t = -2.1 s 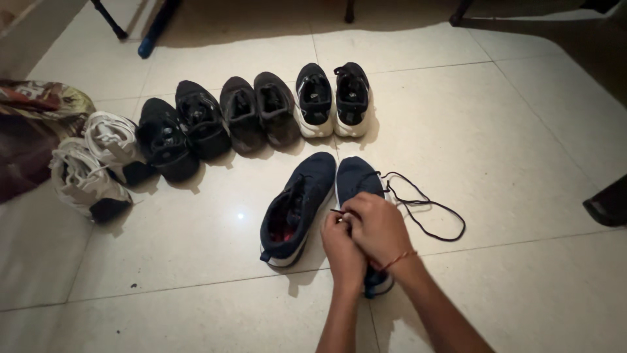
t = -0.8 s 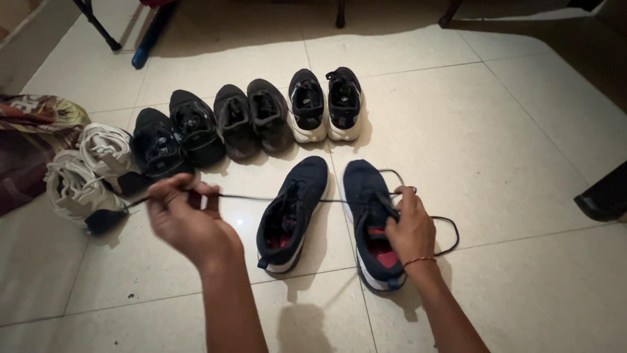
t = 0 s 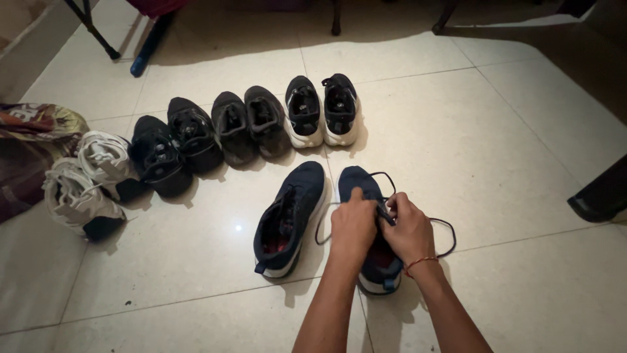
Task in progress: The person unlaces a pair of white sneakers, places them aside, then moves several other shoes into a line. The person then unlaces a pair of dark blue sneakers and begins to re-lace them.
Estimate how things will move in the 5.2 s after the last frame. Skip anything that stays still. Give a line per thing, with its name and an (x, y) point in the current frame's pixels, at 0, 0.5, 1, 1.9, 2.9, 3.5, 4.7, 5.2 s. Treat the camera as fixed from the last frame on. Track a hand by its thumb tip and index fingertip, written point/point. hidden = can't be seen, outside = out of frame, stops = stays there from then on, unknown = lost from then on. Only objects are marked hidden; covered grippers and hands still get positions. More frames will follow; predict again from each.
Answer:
black shoelace: (377, 201) (372, 203) (387, 200) (418, 186) (399, 227) (394, 222) (400, 228) (407, 227)
left hand: (371, 212)/(370, 209) (333, 210)/(334, 211) (341, 200)/(335, 192) (363, 215)/(346, 199) (344, 208)/(343, 203) (337, 211)/(341, 208) (343, 211)/(347, 207) (349, 211)/(350, 207)
right hand: (382, 216)/(392, 205) (384, 211)/(397, 205) (380, 211)/(394, 204) (601, 40)/(590, 25) (385, 194)/(370, 182) (389, 174)/(385, 180) (357, 208)/(365, 203) (362, 210)/(378, 212)

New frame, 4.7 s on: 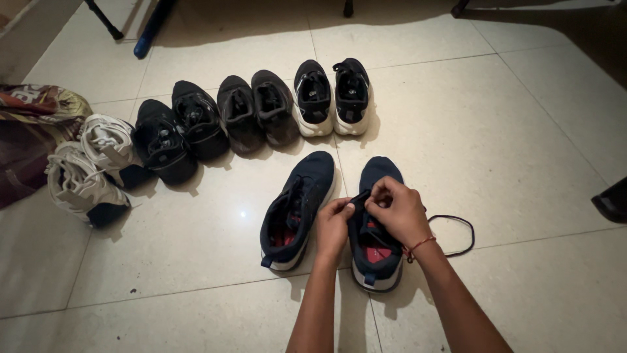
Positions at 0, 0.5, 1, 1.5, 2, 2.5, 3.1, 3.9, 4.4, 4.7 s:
black shoelace: (411, 226) (419, 224) (418, 224) (418, 223) (417, 223) (411, 226) (411, 223) (396, 208) (392, 200) (392, 201)
left hand: (352, 206)/(355, 201) (359, 207)/(359, 202) (359, 209)/(358, 203) (360, 204)/(358, 204) (355, 199)/(358, 204) (360, 196)/(359, 198) (359, 196)/(358, 196) (347, 205)/(347, 204) (353, 205)/(354, 206) (354, 202)/(355, 206)
right hand: (367, 203)/(375, 198) (372, 205)/(389, 208) (374, 206)/(396, 212) (371, 209)/(388, 213) (375, 208)/(393, 210) (377, 203)/(392, 194) (376, 201)/(397, 197) (380, 228)/(398, 192) (398, 223)/(401, 201) (391, 221)/(398, 210)

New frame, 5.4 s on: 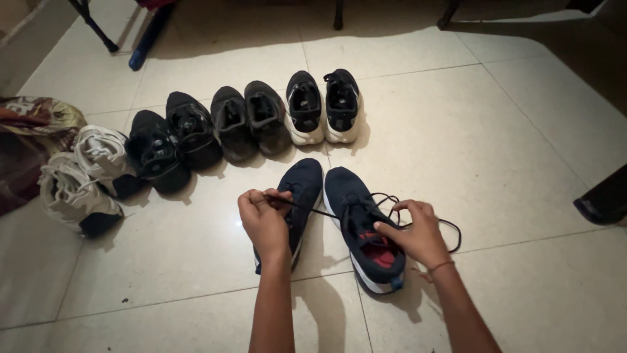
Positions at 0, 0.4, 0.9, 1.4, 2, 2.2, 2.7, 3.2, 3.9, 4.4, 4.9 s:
navy sneaker with red insole: (363, 229) (363, 228) (363, 228) (375, 226) (375, 227) (372, 224) (376, 228) (376, 227) (383, 227) (378, 226) (377, 227)
black shoelace: (364, 208) (364, 207) (361, 209) (327, 216) (355, 212) (352, 211) (354, 213) (346, 204) (395, 199) (375, 207) (385, 209)
left hand: (253, 188)/(263, 187) (261, 187)/(271, 190) (255, 187)/(260, 191) (95, 199)/(92, 198) (340, 211)/(335, 215) (315, 203)/(315, 204) (314, 208)/(294, 226) (76, 176)/(150, 177) (384, 182)/(382, 179) (325, 168)/(321, 170) (381, 221)/(388, 210)
right hand: (378, 224)/(395, 208) (390, 209)/(393, 204) (387, 223)/(383, 206) (398, 220)/(397, 203) (401, 223)/(392, 205) (400, 224)/(390, 206) (399, 225)/(396, 206) (390, 217)/(397, 205) (407, 197)/(406, 187) (398, 213)/(398, 201) (390, 224)/(390, 217)

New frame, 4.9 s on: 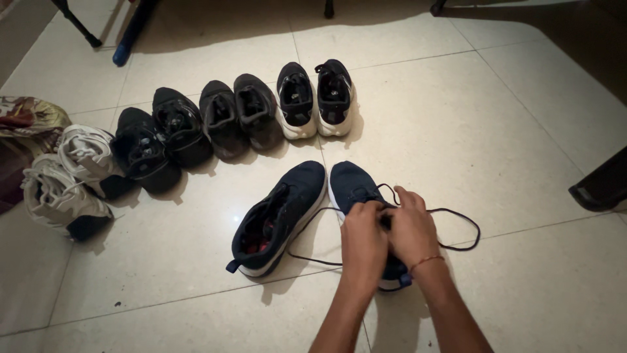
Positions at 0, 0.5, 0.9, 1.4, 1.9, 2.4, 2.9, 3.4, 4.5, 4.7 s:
black shoelace: (377, 206) (377, 208) (377, 208) (380, 205) (379, 205) (375, 203) (376, 204) (402, 208) (397, 209) (397, 210)
left hand: (373, 219)/(380, 208) (356, 218)/(359, 215) (360, 218)/(359, 217) (367, 214)/(364, 210) (372, 217)/(368, 213) (366, 216)/(367, 215) (361, 223)/(362, 219) (385, 201)/(375, 183) (379, 225)/(375, 197) (383, 222)/(379, 183)
right hand: (383, 221)/(382, 214) (373, 219)/(373, 217) (374, 217)/(375, 215) (376, 219)/(374, 211) (381, 220)/(375, 210) (376, 212)/(375, 209) (378, 224)/(378, 217) (449, 156)/(445, 155) (402, 218)/(405, 215) (403, 218)/(405, 214)

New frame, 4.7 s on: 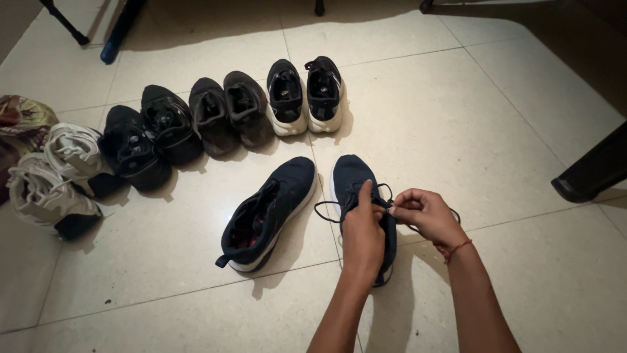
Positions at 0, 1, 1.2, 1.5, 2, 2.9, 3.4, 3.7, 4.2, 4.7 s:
navy sneaker with red insole: (364, 220) (366, 220) (371, 224) (373, 227) (346, 210) (346, 208) (350, 203) stops
black shoelace: (387, 204) (387, 205) (410, 209) (430, 211) (416, 215) (388, 225) (387, 229) (387, 229) (380, 225) (381, 225)
left hand: (373, 216)/(369, 178) (382, 216)/(360, 180) (361, 229)/(341, 192) (344, 231)/(322, 200) (311, 224)/(323, 194) (314, 227)/(314, 199) (316, 224)/(327, 202) (317, 221)/(328, 203) (318, 222)/(318, 203) (324, 218)/(318, 203)
right hand: (393, 212)/(395, 208) (401, 202)/(396, 203) (462, 174)/(455, 177) (552, 147)/(558, 149) unknown

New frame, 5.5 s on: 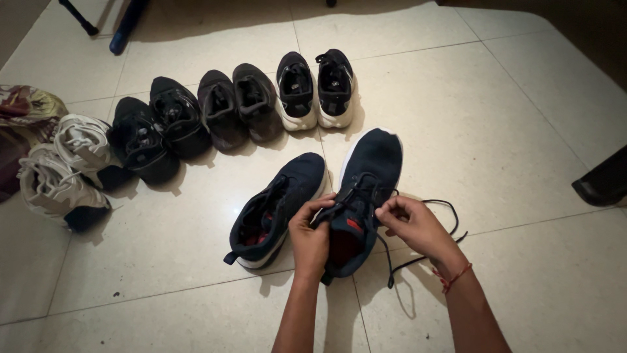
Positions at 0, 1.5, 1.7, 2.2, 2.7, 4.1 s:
navy sneaker with red insole: (361, 203) (352, 205) (355, 207) (356, 207) (359, 211) (357, 215)
black shoelace: (396, 224) (397, 211) (398, 210) (394, 210) (396, 215) (406, 217)
left hand: (328, 220)/(334, 205) (321, 226)/(327, 205) (326, 224)/(331, 203) (330, 219)/(333, 198) (331, 210)/(331, 196) (338, 205)/(337, 202)
right hand: (378, 211)/(383, 219) (400, 205)/(408, 208) (404, 202)/(408, 206) (382, 208)/(385, 207) (374, 211)/(380, 212) (377, 182)/(377, 179)

